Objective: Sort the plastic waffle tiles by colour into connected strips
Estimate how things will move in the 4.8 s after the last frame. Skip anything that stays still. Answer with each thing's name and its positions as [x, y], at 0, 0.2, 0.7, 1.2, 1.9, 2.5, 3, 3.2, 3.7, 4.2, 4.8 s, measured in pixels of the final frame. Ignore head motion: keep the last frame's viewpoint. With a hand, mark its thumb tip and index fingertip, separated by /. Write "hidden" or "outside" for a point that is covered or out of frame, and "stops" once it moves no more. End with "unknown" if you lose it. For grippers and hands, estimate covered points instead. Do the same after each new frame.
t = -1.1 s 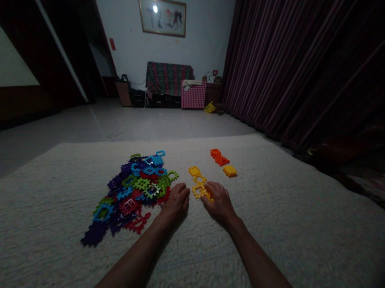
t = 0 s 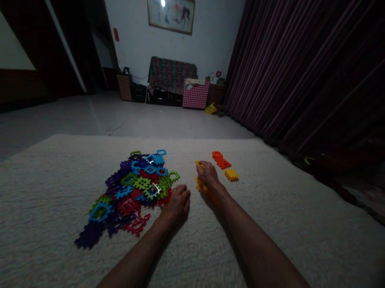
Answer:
solid yellow waffle tile: [199, 165] [228, 177] [230, 191] [226, 192] [225, 193] [218, 168] [232, 172] stops
left hand: [188, 197]/[193, 196] [188, 198]/[193, 198] [188, 197]/[192, 196] [187, 198]/[191, 196] [188, 190]/[190, 191] [182, 186]/[186, 185] stops
right hand: [200, 167]/[198, 168] [228, 176]/[225, 183] [227, 191]/[230, 183] [224, 194]/[226, 188] [223, 195]/[225, 189] [217, 174]/[219, 166] [231, 174]/[233, 168] [231, 175]/[232, 169] [211, 176]/[209, 173] [207, 177]/[206, 178] [208, 179]/[206, 171]

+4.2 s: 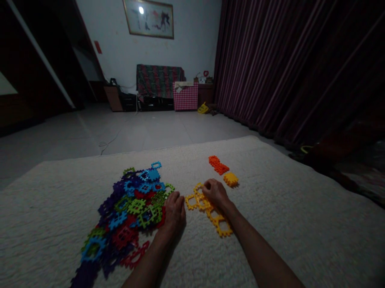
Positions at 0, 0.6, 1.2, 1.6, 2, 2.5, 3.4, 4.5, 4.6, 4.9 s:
yellow frame tile: [200, 189] [202, 184] [208, 177] [232, 175] stops
yellow frame tile: [192, 202] [192, 202] [192, 202] [192, 202] [192, 202] [192, 202] [203, 184] [213, 196] [214, 195] [211, 192]
right hand: [205, 186]/[205, 188] [207, 188]/[204, 180] [208, 181]/[208, 171] [232, 177]/[237, 169] [230, 178]/[234, 170] [197, 197]/[193, 190] [201, 187]/[201, 177] [219, 201]/[210, 191] [217, 198]/[211, 189] [207, 191]/[213, 189]

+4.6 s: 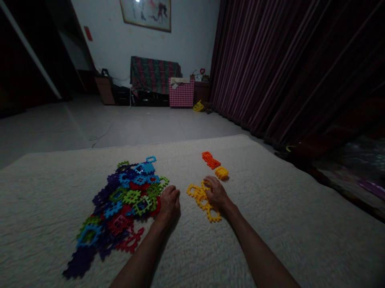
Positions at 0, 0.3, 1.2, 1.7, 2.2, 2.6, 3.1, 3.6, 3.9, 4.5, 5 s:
yellow frame tile: [206, 186] [203, 185] [221, 169] stops
yellow frame tile: [193, 190] [193, 190] [193, 190] [193, 190] [193, 190] [193, 190] [188, 184] [194, 177] [194, 179] [202, 166] [199, 169]
right hand: [208, 189]/[203, 181] [199, 184]/[205, 182] [222, 172]/[220, 163] [221, 172]/[220, 164] [221, 172]/[220, 165] [215, 170]/[213, 168] [188, 190]/[187, 187] [198, 177]/[195, 173] [193, 184]/[192, 178] [206, 178]/[201, 171] [201, 173]/[198, 171]

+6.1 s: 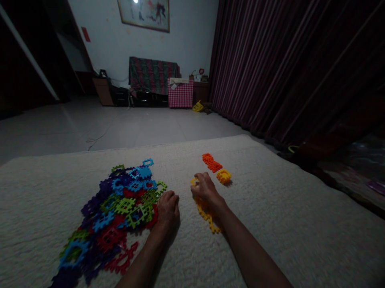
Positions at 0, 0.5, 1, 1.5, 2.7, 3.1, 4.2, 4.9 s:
yellow frame tile: [196, 183] [230, 180] [230, 180] [227, 178] [226, 178] [226, 178] [226, 178] hidden
solid yellow waffle tile: [201, 201] [201, 201] [201, 201] [201, 201] [198, 199] [199, 186] [205, 186] [220, 178]
right hand: [194, 186]/[195, 177] [230, 182]/[235, 175] [227, 182]/[231, 173] [225, 181]/[231, 171] [196, 205]/[198, 195] [197, 191]/[198, 179] [207, 192]/[201, 178] [216, 182]/[223, 170]

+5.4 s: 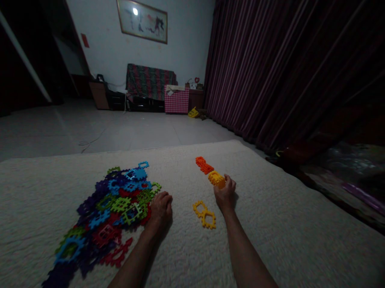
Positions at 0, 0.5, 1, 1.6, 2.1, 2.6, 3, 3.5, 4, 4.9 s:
yellow frame tile: [200, 209] [200, 209] [200, 209] [192, 200] [192, 184] [194, 182] [196, 185] [214, 178] [220, 181] [218, 183]
yellow frame tile: [208, 219] [208, 219] [208, 219] [208, 219] [208, 219] [208, 219] [208, 219] [208, 219] [208, 219] [190, 196]
left hand: [168, 200]/[172, 199] [169, 200]/[173, 200] [169, 201]/[173, 202] [169, 203]/[174, 202] [178, 195]/[180, 196] stops
right hand: [218, 185]/[224, 175] [217, 185]/[224, 176] [199, 199]/[199, 192] [190, 201]/[191, 195] [189, 186]/[191, 176] [195, 181]/[194, 176] [194, 187]/[197, 178] [209, 179]/[217, 169] [218, 183]/[225, 176] [188, 198]/[191, 190]

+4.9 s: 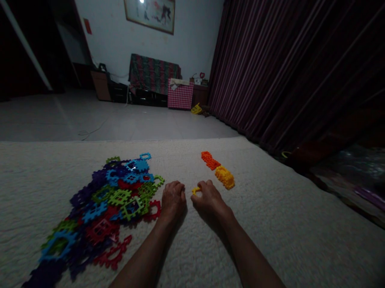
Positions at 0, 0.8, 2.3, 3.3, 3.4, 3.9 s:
yellow frame tile: [197, 192] [229, 178] hidden hidden hidden hidden
green lattice tile: hidden hidden [147, 193] [163, 184] [166, 181] [175, 182]
green waffle tile: hidden hidden hidden [162, 179] [167, 176] [170, 170]
left hand: [180, 190]/[185, 189] [180, 190]/[185, 189] [173, 188]/[177, 179] [155, 184]/[162, 175] [160, 180]/[165, 170] [152, 176]/[158, 167]
right hand: [194, 194]/[196, 186] [228, 182]/[234, 173] [189, 187]/[189, 183] [190, 179]/[186, 177] [190, 179]/[187, 175] [184, 180]/[181, 175]

